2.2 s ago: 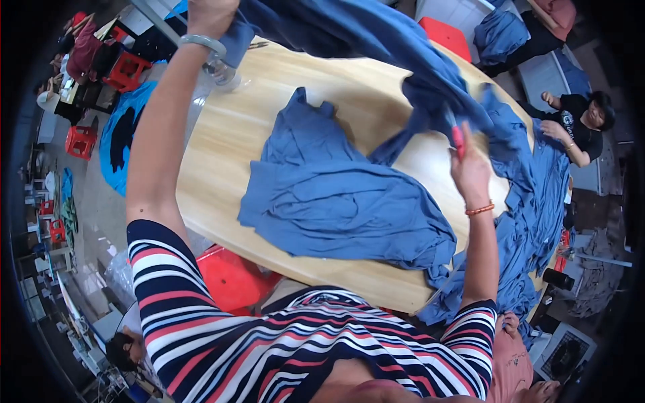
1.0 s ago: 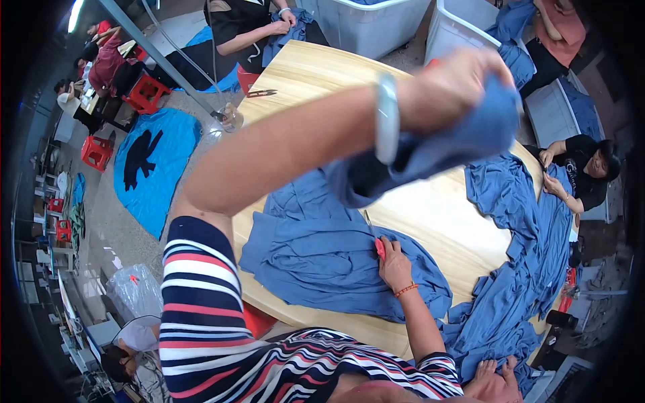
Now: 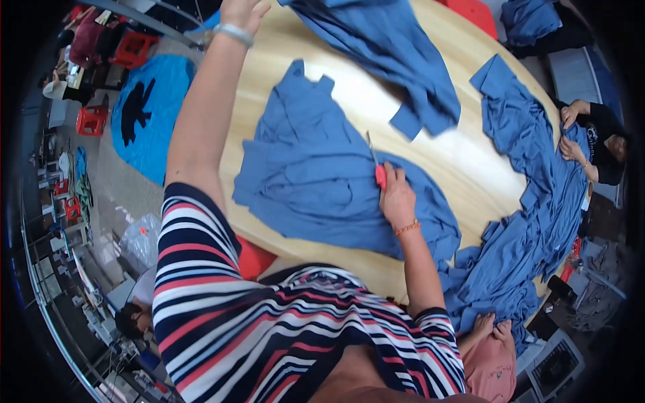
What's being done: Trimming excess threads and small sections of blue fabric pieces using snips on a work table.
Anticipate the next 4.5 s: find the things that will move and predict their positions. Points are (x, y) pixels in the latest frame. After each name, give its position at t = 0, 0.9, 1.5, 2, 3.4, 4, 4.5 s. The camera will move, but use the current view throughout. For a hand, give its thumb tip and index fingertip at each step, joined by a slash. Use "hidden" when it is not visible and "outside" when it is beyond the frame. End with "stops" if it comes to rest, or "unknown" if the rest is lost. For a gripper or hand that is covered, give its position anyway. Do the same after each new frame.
red-handled snips: (378, 169) (429, 206) (387, 225) (334, 172) (330, 227) (344, 240) (350, 246)
blue garment: (388, 50) (367, 58) stops
blue garment: (333, 199) (330, 208) (369, 185) (373, 176) (358, 190) (373, 194) (377, 196)
left hand: outside (270, 118)/(268, 114) (322, 155)/(321, 155) (323, 159)/(321, 158) (298, 181)/(299, 178) (288, 179)/(290, 174) (296, 136)/(305, 123)
right hand: (387, 185)/(389, 163) (425, 222)/(430, 201) (385, 240)/(392, 219) (338, 186)/(348, 180) (332, 244)/(339, 230) (346, 254)/(352, 238) (355, 260)/(361, 248)

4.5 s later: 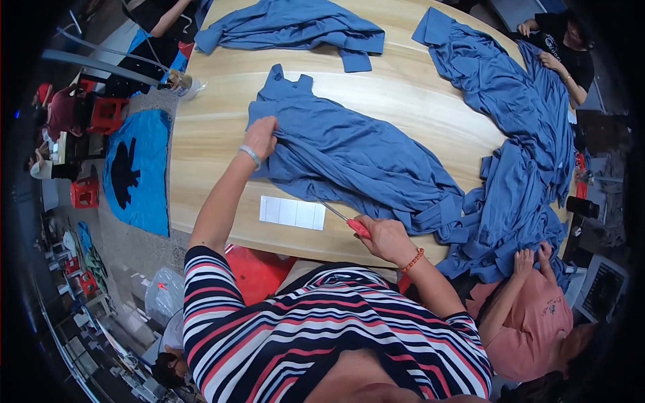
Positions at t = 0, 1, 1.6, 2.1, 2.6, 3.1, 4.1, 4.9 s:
red-handled snips: (351, 223) hidden (391, 115) (393, 171) (458, 184) (371, 209) (390, 188) (391, 159)
blue garment: (358, 161) (288, 113) (319, 25) (306, 17) stops
blue garment: (285, 91) (285, 91) (285, 91) (328, 159) (357, 140) (361, 151) (368, 139) (366, 128)
left hand: (271, 140)/(276, 126) (133, 62)/(123, 37) (221, 30)/(203, 8) (275, 101)/(277, 97) (248, 169)/(251, 163) (329, 194)/(326, 169) (336, 120)/(326, 117) (337, 128)/(334, 127)
right hand: (360, 235)/(362, 221) (394, 186)/(398, 167) (391, 142)/(396, 109) (405, 192)/(398, 171) (464, 205)/(463, 179) (381, 224)/(376, 200) (392, 205)/(390, 184) (395, 171)/(389, 160)

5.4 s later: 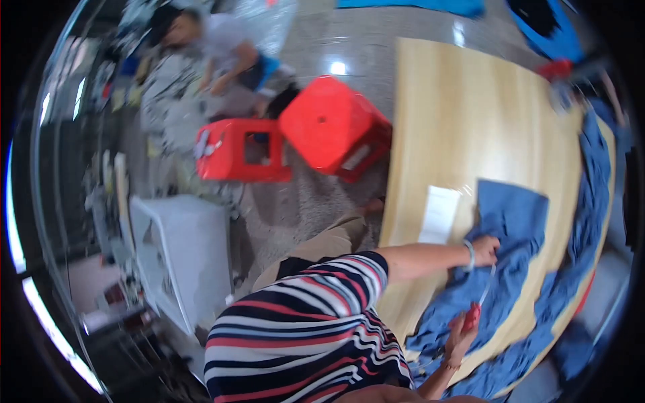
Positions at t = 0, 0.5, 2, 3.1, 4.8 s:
red-handled snips: (474, 310) (460, 312) hidden (400, 378) (408, 323)
blue garment: (489, 277) (480, 266) (474, 284) (384, 385) (384, 385)
blue garment: hidden hidden outside (482, 372) (456, 313)
left hand: (492, 261)/(493, 253) (477, 247)/(474, 244) (523, 356)/(543, 351) (477, 359)/(485, 378) (447, 267)/(464, 271)
right hand: (463, 313)/(473, 301) (447, 320)/(461, 312) (455, 305)/(471, 306) (392, 378)/(400, 381) (398, 334)/(415, 328)

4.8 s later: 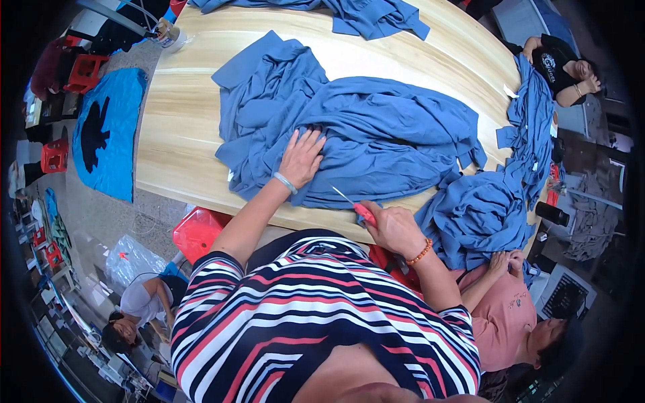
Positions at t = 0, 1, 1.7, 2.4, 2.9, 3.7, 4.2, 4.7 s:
red-handled snips: (358, 208) (374, 186) (349, 188) (338, 207) (364, 208) (431, 114) (464, 59) (389, 130)
blue garment: (383, 136) (365, 135) (369, 130) (381, 134) (367, 141) (351, 139) outside outside
blue garment: (252, 161) (252, 161) (252, 161) (252, 161) (252, 161) (252, 161) (252, 161) (308, 153)
left hand: (317, 155)/(322, 136) (304, 160)/(301, 149) (298, 137)/(302, 139) (306, 163)/(297, 153) (283, 160)/(281, 147) (273, 179)/(271, 144) outside (255, 147)/(250, 133)
right hand: (369, 219)/(368, 199) (378, 200)/(376, 179) (358, 204)/(356, 185) (350, 223)/(351, 208) (366, 226)/(371, 209) (407, 149)/(411, 137) (449, 54)/(461, 61) (390, 146)/(392, 122)

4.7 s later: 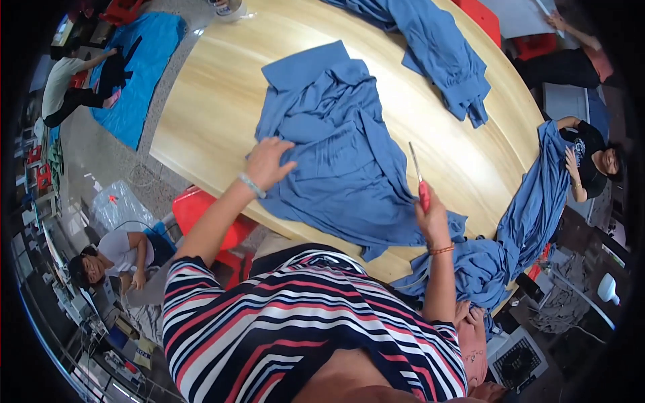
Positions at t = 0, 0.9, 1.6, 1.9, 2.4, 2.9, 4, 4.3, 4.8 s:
red-handled snips: (421, 185) (423, 223) (424, 201) (428, 207) (447, 223) (426, 223) (388, 197) (383, 211) (362, 217)
blue garment: (343, 186) (356, 186) (349, 167) (358, 173) (348, 194) (364, 178) (351, 172) (360, 176) (373, 178)
left hand: (292, 159)/(290, 143) (284, 165)/(279, 136) (297, 153)/(292, 142) (303, 152)/(301, 147) (260, 130)/(259, 127) (317, 130)/(310, 118) (311, 154)/(310, 139) (315, 156)/(315, 151) (317, 156)/(318, 159)
right hand: (417, 201)/(426, 179) (421, 237)/(423, 218) (424, 212)/(421, 192) (426, 219)/(425, 199) (441, 236)/(450, 218) (420, 236)/(430, 217) (385, 212)/(389, 193) (383, 225)/(387, 205) (365, 234)/(368, 216)

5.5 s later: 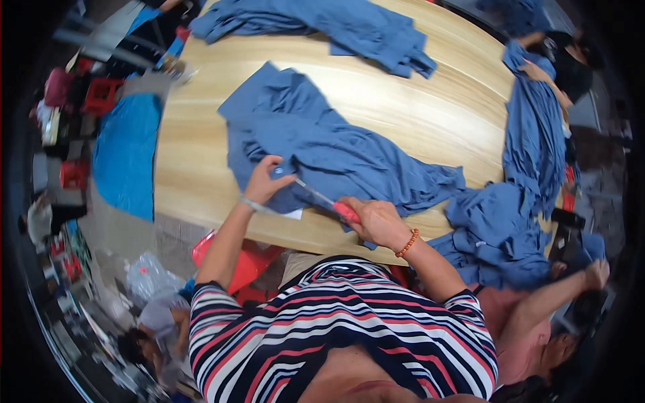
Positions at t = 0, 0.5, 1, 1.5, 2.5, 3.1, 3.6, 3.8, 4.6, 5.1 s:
red-handled snips: (338, 207) (327, 207) (390, 203) (441, 200) (403, 177) (405, 173) (396, 195) (385, 189) (453, 151) (370, 154)
blue garment: (348, 161) (362, 161) (505, 206) (495, 209) stops
blue garment: (277, 96) (277, 96) (277, 96) (277, 96) (339, 160) (333, 157) (325, 152) (330, 159) (343, 132) (332, 136)
left hand: (283, 173)/(279, 161) (256, 134)/(265, 121) (472, 278)/(484, 269) (301, 174)/(297, 162) (307, 151)/(306, 148) (279, 121)/(280, 107) (232, 108)/(226, 95) (247, 158)/(249, 141) (273, 89)/(265, 74) (326, 130)/(319, 108)
right hand: (346, 219)/(344, 202) (337, 223)/(339, 208) (496, 259)/(498, 246) (433, 215)/(441, 200) (405, 193)/(410, 170) (406, 188)/(409, 168) (405, 207)/(402, 185) (394, 201)/(392, 185) (445, 167)/(450, 154) (372, 166)/(377, 153)

